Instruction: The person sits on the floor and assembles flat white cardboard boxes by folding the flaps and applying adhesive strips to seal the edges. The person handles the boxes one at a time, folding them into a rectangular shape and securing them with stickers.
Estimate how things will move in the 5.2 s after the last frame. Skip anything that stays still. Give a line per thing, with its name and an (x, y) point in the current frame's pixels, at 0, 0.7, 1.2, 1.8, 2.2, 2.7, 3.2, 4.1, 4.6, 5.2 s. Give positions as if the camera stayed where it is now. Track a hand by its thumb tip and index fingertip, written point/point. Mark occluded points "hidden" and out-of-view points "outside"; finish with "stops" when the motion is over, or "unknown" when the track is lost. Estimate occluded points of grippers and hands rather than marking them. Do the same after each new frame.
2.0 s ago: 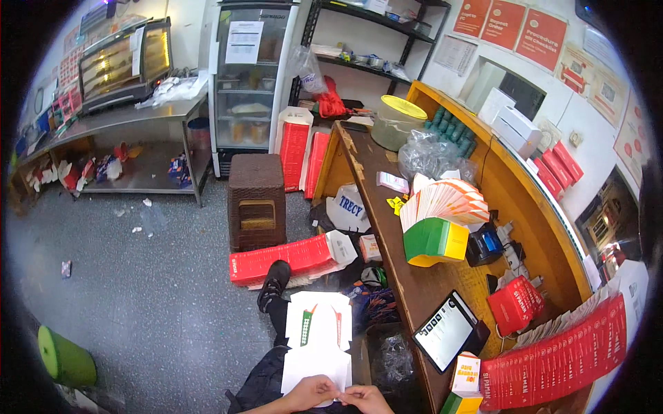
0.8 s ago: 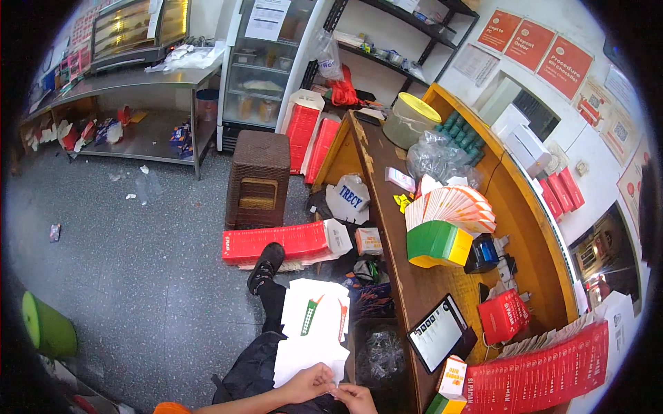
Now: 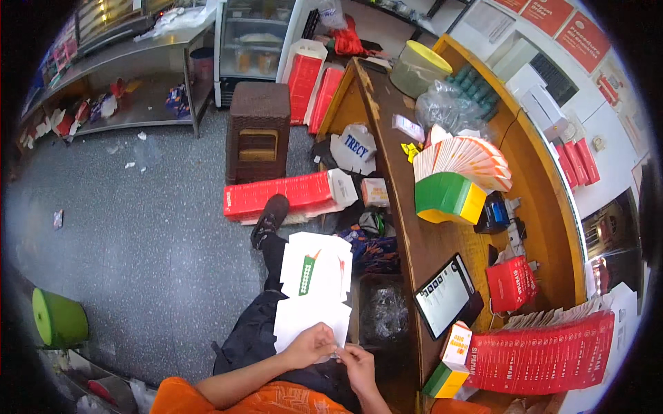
green, yellow and orange cardboard food box: (321, 295) (322, 295) (323, 296) (317, 296) (315, 302) (310, 292) (259, 297) (268, 315) (283, 318) (263, 307)
left hand: (335, 347)/(332, 340) (336, 350)/(334, 342) (337, 353)/(334, 348) (335, 351)/(335, 348) (342, 359)/(344, 353) (297, 330)/(297, 319) (276, 320)/(276, 316) (288, 342)/(281, 331) (291, 334)/(299, 327) (239, 288)/(267, 293)
right hand: (339, 351)/(336, 352) (339, 354)/(336, 353) (338, 356)/(336, 356) (338, 356)/(337, 350) (337, 354)/(345, 338) (294, 341)/(338, 295) (292, 326)/(297, 317) (294, 345)/(301, 340) (292, 330)/(309, 326) (304, 332)/(291, 328)

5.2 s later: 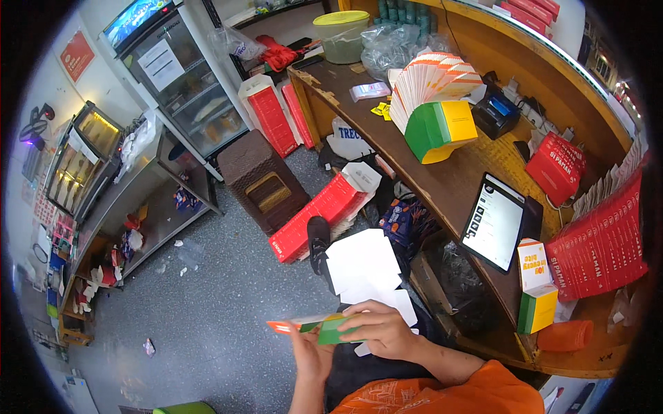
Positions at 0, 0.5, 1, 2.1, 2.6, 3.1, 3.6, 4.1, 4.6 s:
green, yellow and orange cardboard food box: (319, 327) (323, 318) (317, 329) (299, 345) (313, 336) (328, 352) (343, 366) (371, 380) (372, 388)
left hand: (295, 321)/(321, 312) (318, 318)/(321, 309) (318, 321)/(310, 317) (337, 338)/(326, 329) (346, 336)/(336, 324) (328, 337)/(338, 322) (371, 364)/(370, 362) (389, 362)/(394, 365) (396, 369)/(392, 369)
right hand: (362, 332)/(346, 334) (367, 324)/(361, 320) (361, 321)/(359, 311) (343, 335)/(342, 331) (347, 332)/(344, 319) (355, 349)/(342, 318) (370, 341)/(367, 341) (401, 359)/(403, 359) (397, 361)/(398, 365)

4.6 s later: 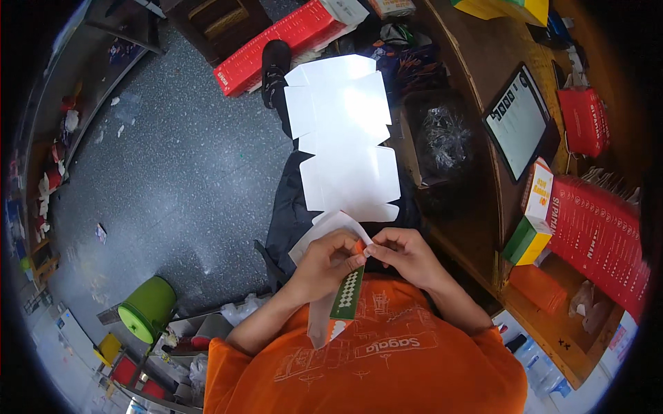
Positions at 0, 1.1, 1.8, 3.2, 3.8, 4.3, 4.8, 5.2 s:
green, yellow and orange cardboard food box: (334, 282) (346, 289) (349, 291) (551, 20) outside outside stops
green, yellow and orange cardboard food box: (343, 140) (343, 140) (343, 140) (343, 140) (343, 140) (343, 140) (350, 137) (349, 128)
left hand: (365, 260)/(361, 258) (364, 259)/(357, 253) (369, 261)/(370, 248) (390, 235)/(390, 204) (392, 222)/(384, 192) (389, 201)/(381, 194) (394, 205)/(386, 205) (390, 191)/(385, 194)
right hand: (369, 249)/(367, 252) (372, 249)/(370, 249) (375, 255)/(373, 252) (574, 26)/(562, 12) outside (407, 173)/(419, 163) (405, 200)/(407, 199) (399, 196)/(405, 199)

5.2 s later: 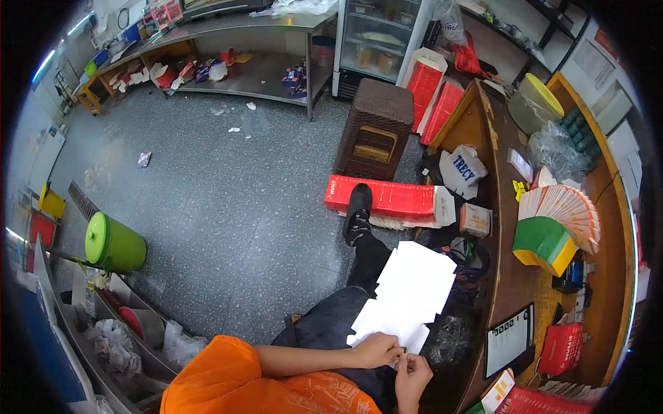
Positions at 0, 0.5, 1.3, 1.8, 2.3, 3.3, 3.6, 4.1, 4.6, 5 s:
green, yellow and orange cardboard food box: (406, 298) (409, 298) (403, 299) (408, 300) (409, 300) (428, 317) (388, 316) (379, 312) (372, 303) (378, 303)
left hand: (401, 351)/(394, 351) (398, 356)/(393, 353) (398, 353)/(400, 350) (398, 355)/(398, 355) (402, 356)/(400, 357) (424, 347)/(423, 342) (433, 353)/(435, 345) (425, 335)/(425, 324) (419, 330)/(418, 323) (414, 327)/(418, 317)
right hand: (403, 357)/(405, 361) (400, 358)/(399, 360) (402, 355)/(400, 355) (403, 361)/(403, 360) (401, 361)/(400, 363) (420, 346)/(436, 341) (451, 341)/(458, 336) (442, 326)/(447, 318) (425, 325)/(434, 336) (423, 330)/(434, 338)

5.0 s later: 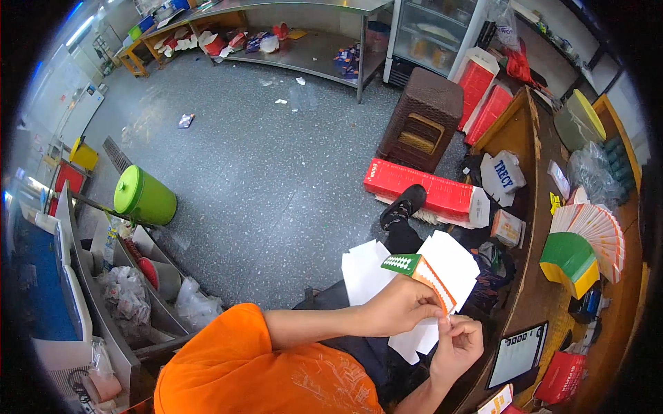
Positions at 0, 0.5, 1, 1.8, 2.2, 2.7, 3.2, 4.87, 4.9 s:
green, yellow and orange cardboard food box: (406, 284) (413, 288) (401, 330) (396, 328) (393, 329) (397, 332) (395, 329) (428, 290) (428, 290)
left hand: (437, 315)/(442, 305) (449, 316)/(450, 312) (434, 296)/(452, 277) (432, 301)/(438, 289) (431, 297)/(437, 283) (434, 311)/(445, 292) (420, 297)/(434, 292) (414, 340)/(408, 339) (413, 341)/(407, 340)
right hand: (444, 320)/(453, 331) (446, 320)/(457, 316) (454, 322)/(459, 312) (445, 313)/(458, 299) (440, 310)/(444, 307) (436, 311)/(427, 311) (442, 319)/(448, 301) (415, 343)/(414, 347) (414, 344)/(413, 347)

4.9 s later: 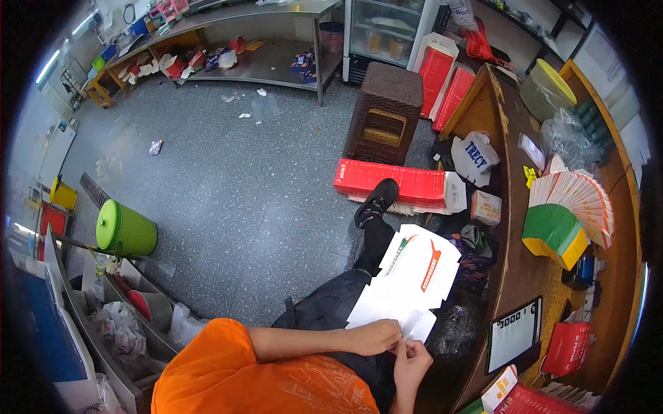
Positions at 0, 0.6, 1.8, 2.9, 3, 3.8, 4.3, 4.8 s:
green, yellow and orange cardboard food box: (408, 285) (407, 285) (409, 278) (383, 281) (384, 284) (356, 288) (354, 289) (364, 288)
left hand: (401, 338)/(395, 337) (401, 338)/(398, 337) (413, 328)/(419, 322) (404, 326)/(419, 319) (402, 323)/(414, 319) (401, 326)/(403, 319) (403, 310)/(400, 308) (398, 328)/(408, 321)
right hand: (403, 340)/(402, 343) (409, 339)/(404, 341) (408, 333)/(423, 315) (421, 321)/(423, 316) (420, 323)/(420, 318) (394, 328)/(404, 331) (398, 319)/(402, 322) (408, 316)/(428, 306)

